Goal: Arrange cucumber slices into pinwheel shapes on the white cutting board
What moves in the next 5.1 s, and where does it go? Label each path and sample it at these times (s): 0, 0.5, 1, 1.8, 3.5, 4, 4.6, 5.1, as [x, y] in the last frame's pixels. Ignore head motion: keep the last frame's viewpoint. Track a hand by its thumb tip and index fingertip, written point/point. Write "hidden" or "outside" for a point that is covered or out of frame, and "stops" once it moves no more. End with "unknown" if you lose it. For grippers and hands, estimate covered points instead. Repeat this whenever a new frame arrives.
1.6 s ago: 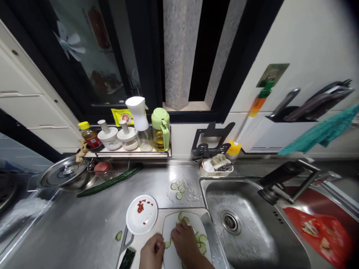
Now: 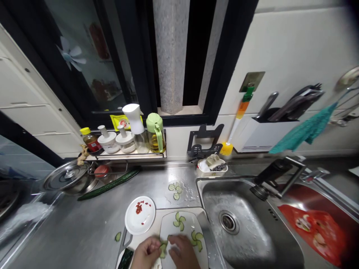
curved cucumber slice: [163, 247] [168, 249] [169, 244] [167, 242] [165, 236] stops
left hand: [163, 247]/[159, 248] [168, 240]/[168, 252] [169, 241]/[167, 240] [162, 235]/[164, 239] [138, 224]/[142, 223] [139, 224]/[142, 226] [161, 237]/[162, 242] [165, 241]/[167, 250]
right hand: [174, 251]/[168, 243] [175, 251]/[172, 252] [178, 251]/[175, 250] [175, 244]/[170, 247] unknown

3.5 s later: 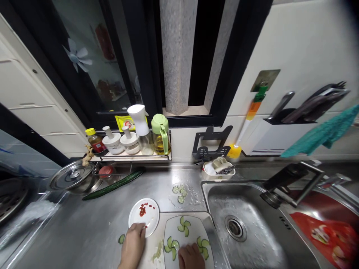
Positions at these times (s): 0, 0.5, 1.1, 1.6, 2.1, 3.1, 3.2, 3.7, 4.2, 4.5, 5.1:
left hand: [142, 227]/[146, 226] [143, 227]/[146, 230] [165, 242]/[166, 247] [169, 247]/[171, 256] [168, 248]/[170, 251] [169, 245]/[172, 249] [169, 246]/[172, 248] [166, 244]/[169, 244] [136, 219]/[138, 218] [138, 214]/[140, 215] [135, 217]/[138, 219]

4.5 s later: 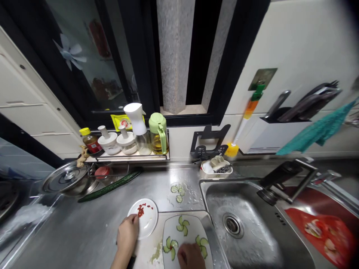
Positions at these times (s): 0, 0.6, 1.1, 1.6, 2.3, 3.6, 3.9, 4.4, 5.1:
small red chili piece: [138, 215] [136, 218] [171, 226] [183, 227] hidden [183, 226] [183, 226] [183, 226] hidden
small red chili piece: hidden hidden hidden hidden hidden [139, 215] [139, 215] [144, 223] hidden
left hand: [136, 215]/[138, 216] [134, 219]/[136, 220] [168, 227]/[171, 228] [182, 227]/[185, 231] [180, 226]/[184, 230] [136, 218]/[137, 218] [137, 218]/[139, 217] [141, 224]/[143, 226] [197, 248]/[200, 253]
right hand: [184, 252]/[181, 256] [185, 253]/[182, 257] [190, 245]/[187, 250] [190, 238]/[183, 232] [191, 237]/[183, 228] [187, 250]/[182, 245] [189, 253]/[184, 247] [200, 258]/[193, 252] [214, 265]/[205, 256]

